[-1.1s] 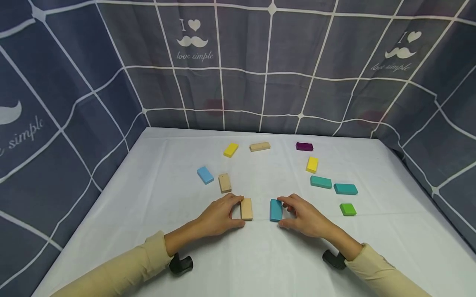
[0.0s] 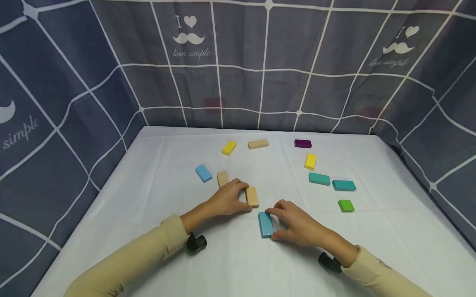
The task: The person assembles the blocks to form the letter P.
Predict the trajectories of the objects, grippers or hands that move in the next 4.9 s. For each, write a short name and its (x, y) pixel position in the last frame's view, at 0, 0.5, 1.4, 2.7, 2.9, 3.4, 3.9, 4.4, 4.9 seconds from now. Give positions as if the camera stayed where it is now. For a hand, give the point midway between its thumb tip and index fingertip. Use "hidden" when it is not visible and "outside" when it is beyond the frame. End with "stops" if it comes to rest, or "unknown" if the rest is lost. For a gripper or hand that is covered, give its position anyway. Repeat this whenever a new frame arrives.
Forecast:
natural wood block: (222, 179) (222, 179) (222, 179) (222, 179) (222, 179) (224, 179) (245, 176) (253, 180) (256, 181)
left hand: (249, 200) (253, 201) (254, 200) (255, 205) (245, 189) (218, 181) (241, 179) (249, 180) (252, 179)
right hand: (266, 227) (262, 228) (262, 226) (259, 216) stops

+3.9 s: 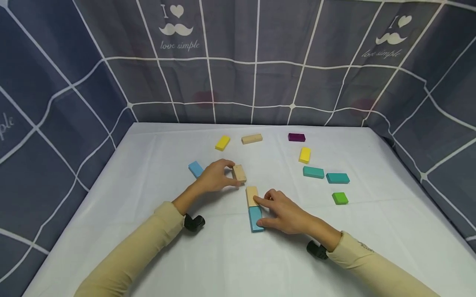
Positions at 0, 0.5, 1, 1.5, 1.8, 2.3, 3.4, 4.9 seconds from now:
natural wood block: (239, 173) (247, 177) stops
light blue block: (196, 169) (196, 169) (196, 169) (196, 169) (196, 169) (198, 168) (241, 154) (249, 161)
left hand: (235, 176) (243, 177) (246, 176) (246, 176) (243, 173) (193, 166) (239, 155) (248, 159)

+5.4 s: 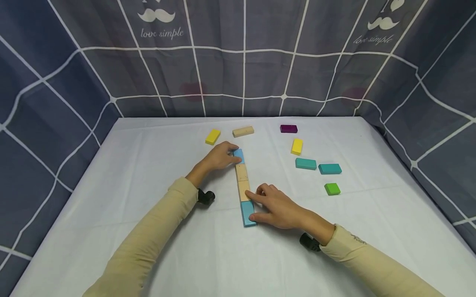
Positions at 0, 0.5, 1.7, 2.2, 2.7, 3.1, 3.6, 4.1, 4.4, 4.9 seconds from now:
yellow block: (213, 136) (213, 136) (224, 142) (237, 143) stops
left hand: (238, 153) (211, 135) (221, 142) (235, 141) (232, 140) (231, 141) (233, 140) (232, 140) (232, 140) (240, 155)

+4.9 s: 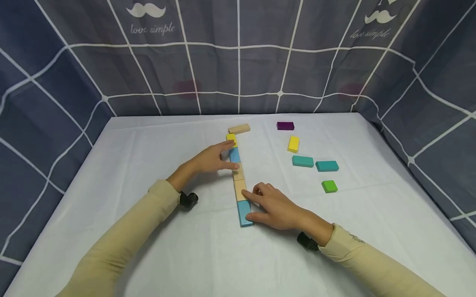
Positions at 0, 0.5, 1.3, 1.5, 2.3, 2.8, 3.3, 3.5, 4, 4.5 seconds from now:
left hand: (235, 154) (236, 164) unknown
right hand: (242, 207) (242, 207) (242, 144) (239, 130) (238, 129) (246, 131) (243, 133) stops

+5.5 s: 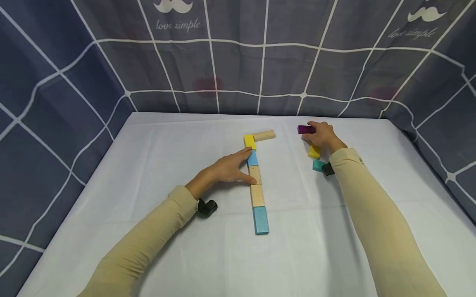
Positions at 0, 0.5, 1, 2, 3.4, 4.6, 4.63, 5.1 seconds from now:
purple block: (306, 130) (306, 131) (289, 135) (284, 135) stops
yellow block: (315, 152) (315, 152) (315, 152) hidden (316, 150) (298, 149) stops
right hand: (306, 129) (305, 131) (289, 135) (284, 135) (314, 149) (296, 147) stops

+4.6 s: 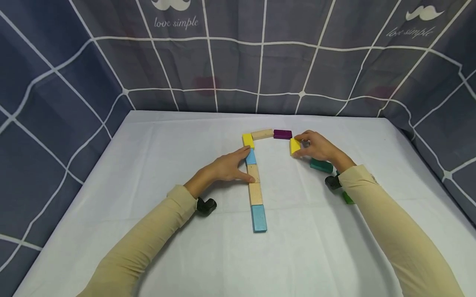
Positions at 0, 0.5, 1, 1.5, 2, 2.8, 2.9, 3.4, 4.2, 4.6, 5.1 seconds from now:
turquoise block: (321, 166) (321, 166) (321, 166) (321, 166) (321, 166) (321, 166) (321, 166) (323, 166) (295, 160) stops
right hand: (294, 146) (297, 144) (297, 142) (298, 143) (297, 143) (315, 156) (318, 160) (323, 166) (298, 161) (295, 159) (295, 157)

